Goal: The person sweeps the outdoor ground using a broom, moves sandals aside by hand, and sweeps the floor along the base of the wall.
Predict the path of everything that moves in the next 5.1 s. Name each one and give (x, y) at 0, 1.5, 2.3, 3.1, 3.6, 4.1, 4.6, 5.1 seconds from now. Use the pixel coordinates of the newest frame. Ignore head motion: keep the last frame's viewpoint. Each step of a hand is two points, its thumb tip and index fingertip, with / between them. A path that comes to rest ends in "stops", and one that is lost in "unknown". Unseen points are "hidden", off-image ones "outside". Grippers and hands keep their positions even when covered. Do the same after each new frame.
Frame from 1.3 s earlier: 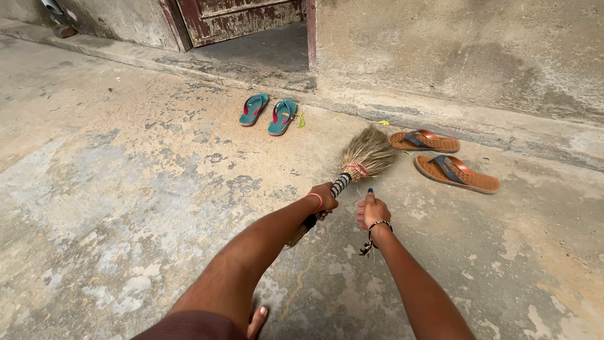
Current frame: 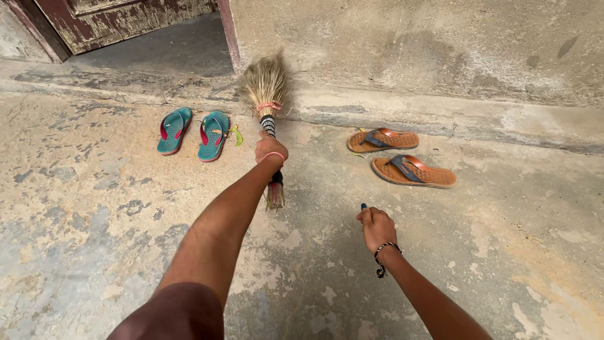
straw hand broom: (268, 113) (286, 130) (215, 113) (313, 120) (278, 165) (295, 137) (277, 146) (247, 130)
left hand: (279, 146)/(271, 133) (255, 159)/(255, 148) (231, 137)/(224, 134) (300, 174)/(292, 148) (229, 153)/(227, 151) (191, 138)/(183, 132) (203, 142)/(176, 129) (200, 134)/(188, 128)
right hand: (366, 209)/(360, 220) (256, 135)/(260, 145) (294, 152)/(296, 150) (298, 149)/(295, 152) (302, 185)/(303, 183) (307, 169)/(312, 159) (290, 174)/(292, 164) (274, 154)/(277, 141)

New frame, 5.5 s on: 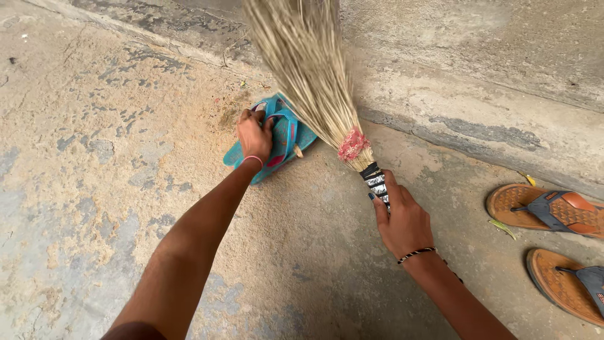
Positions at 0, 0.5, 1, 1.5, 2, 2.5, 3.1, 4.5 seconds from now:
straw hand broom: (353, 147) (370, 168) (394, 165) (314, 173) (231, 124) (163, 127) (158, 126) (186, 127)
pair of teal flip-flops: (273, 138) (273, 128) (188, 156) (141, 260) stops
left hand: (270, 120)/(265, 116) (268, 107)/(266, 110) (188, 132)/(181, 131) (181, 188)/(175, 185) (238, 169)/(228, 171) (160, 153)/(154, 152) (141, 169)/(129, 165) (148, 164)/(141, 153)
right hand: (380, 199)/(390, 169) (399, 223)/(410, 194) (412, 229)/(424, 203) (333, 231)/(341, 204) (307, 193)/(301, 170) (324, 224)/(323, 201) (306, 233)/(304, 210) (284, 203)/(287, 173)

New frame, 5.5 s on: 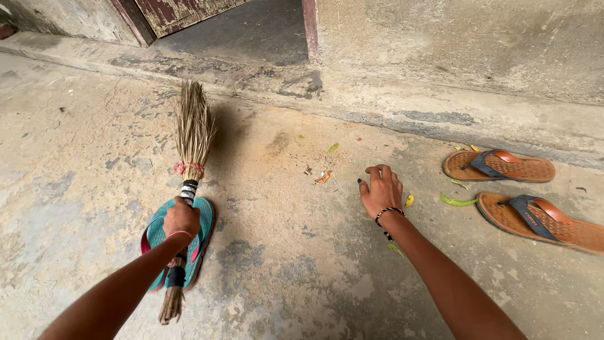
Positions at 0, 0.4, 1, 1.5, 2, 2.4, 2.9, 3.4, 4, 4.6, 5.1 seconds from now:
straw hand broom: (191, 172) (308, 197) (314, 199) (365, 163) (352, 130) (328, 133) (264, 142) (363, 212) (318, 131) (439, 191) (468, 211)
pair of brown flip-flops: (521, 195) (521, 195) (521, 195) (501, 204) (489, 184) (401, 164) (278, 211) (284, 224) stops
left hand: (197, 209)/(185, 206) (271, 238)/(265, 227) (278, 243)/(270, 233) (328, 203)/(322, 192) (326, 176)/(320, 163) (299, 176)/(293, 164) (250, 189)/(240, 175) (339, 249)/(335, 242) (309, 173)/(301, 165) (412, 243)/(401, 231) (423, 219)/(420, 233)
right hand: (362, 185)/(367, 171) (388, 173)/(394, 163) (515, 193)/(533, 196) (470, 195)/(487, 181) (463, 179)/(468, 176) (382, 152)/(386, 148) (274, 200)/(272, 192) (430, 168)/(426, 161) (504, 156)/(516, 139) (423, 200)/(413, 224) (464, 222)/(475, 240)

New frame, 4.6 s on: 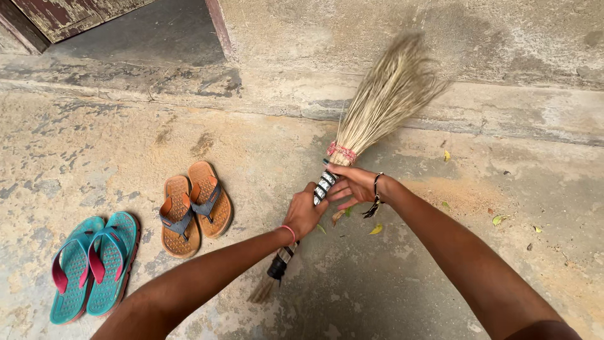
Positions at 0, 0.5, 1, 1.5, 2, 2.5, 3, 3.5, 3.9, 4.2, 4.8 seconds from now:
straw hand broom: (342, 155) (377, 174) (449, 211) (358, 255) (543, 263) (361, 274) (492, 242) (375, 288) (458, 246) (543, 233) outside
left hand: (325, 203)/(316, 195) (334, 183)/(335, 196) (349, 82)/(343, 77) (424, 95)/(409, 86) (390, 125)/(374, 114) (473, 97)/(454, 84) (408, 175)/(392, 166) (463, 143)/(448, 129) (436, 140)/(422, 127) (432, 140)/(416, 131) (457, 136)/(431, 118)
right hand: (330, 165)/(329, 189) (375, 184)/(385, 198) (444, 227)/(467, 234) (371, 273)/(384, 270) (522, 270)/(538, 290) (369, 287)/(381, 277) (486, 259)/(496, 268) (381, 304)/(397, 296) (466, 270)/(478, 273) (531, 255)/(549, 265) (585, 301)/outside

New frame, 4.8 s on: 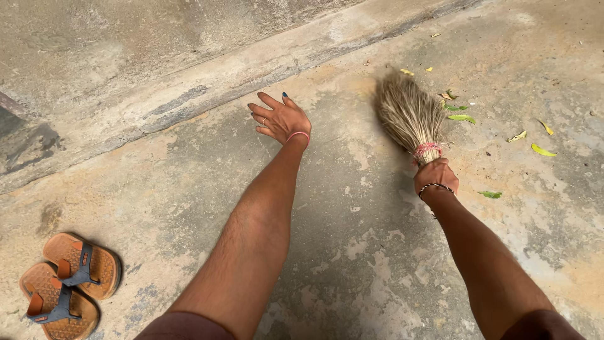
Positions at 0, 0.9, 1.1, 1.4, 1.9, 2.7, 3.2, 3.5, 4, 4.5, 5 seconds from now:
straw hand broom: (428, 151) (401, 112) (333, 108) (287, 138) (300, 149) (257, 174) (345, 102) (236, 136) (337, 115) (250, 120) (30, 199)
left hand: (285, 98)/(259, 93) (302, 102)/(285, 111) (324, 95)/(329, 111) (292, 117)/(284, 133) (281, 124)/(271, 140) (222, 137)/(204, 157) (247, 121)/(225, 139) (250, 117)/(218, 133) (235, 132)/(215, 156) (255, 130)/(257, 138) (61, 217)/(29, 224)
right hand: (423, 165)/(439, 170) (394, 146)/(407, 136) (340, 141)/(349, 122) (316, 181)/(335, 149) (330, 190)/(341, 195) (278, 190)/(288, 196) (327, 153)/(333, 164) (282, 187)/(287, 192) (320, 157)/(319, 169) (287, 183)/(290, 159) (269, 165)/(272, 143)

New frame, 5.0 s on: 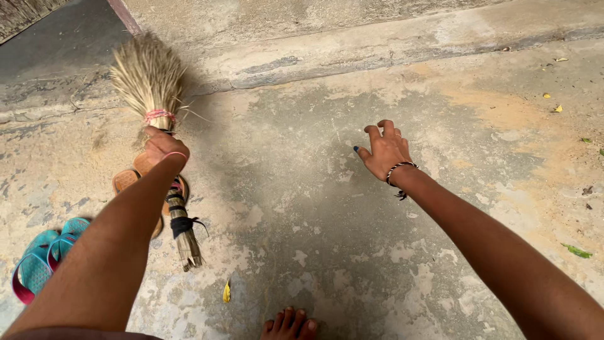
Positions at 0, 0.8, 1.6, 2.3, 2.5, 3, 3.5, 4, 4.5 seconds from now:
straw hand broom: (160, 118) (170, 126) (177, 123) (364, 95) (346, 92) (303, 271) (319, 160) (307, 144) (183, 116)
left hand: (176, 140)/(155, 138) (193, 140)/(179, 144) (197, 135)/(185, 139) (366, 125)/(359, 114) (355, 118)/(347, 124) (295, 165)/(296, 175) (236, 139)/(232, 135) (260, 154)/(254, 166) (213, 145)/(205, 148)
right hand: (359, 151)/(368, 131) (365, 159)/(372, 141) (378, 166)/(384, 148) (354, 168)/(348, 155) (359, 153)/(353, 134) (371, 246)/(350, 237) (356, 209)/(357, 199) (323, 196)/(323, 198) (259, 184)/(259, 151)

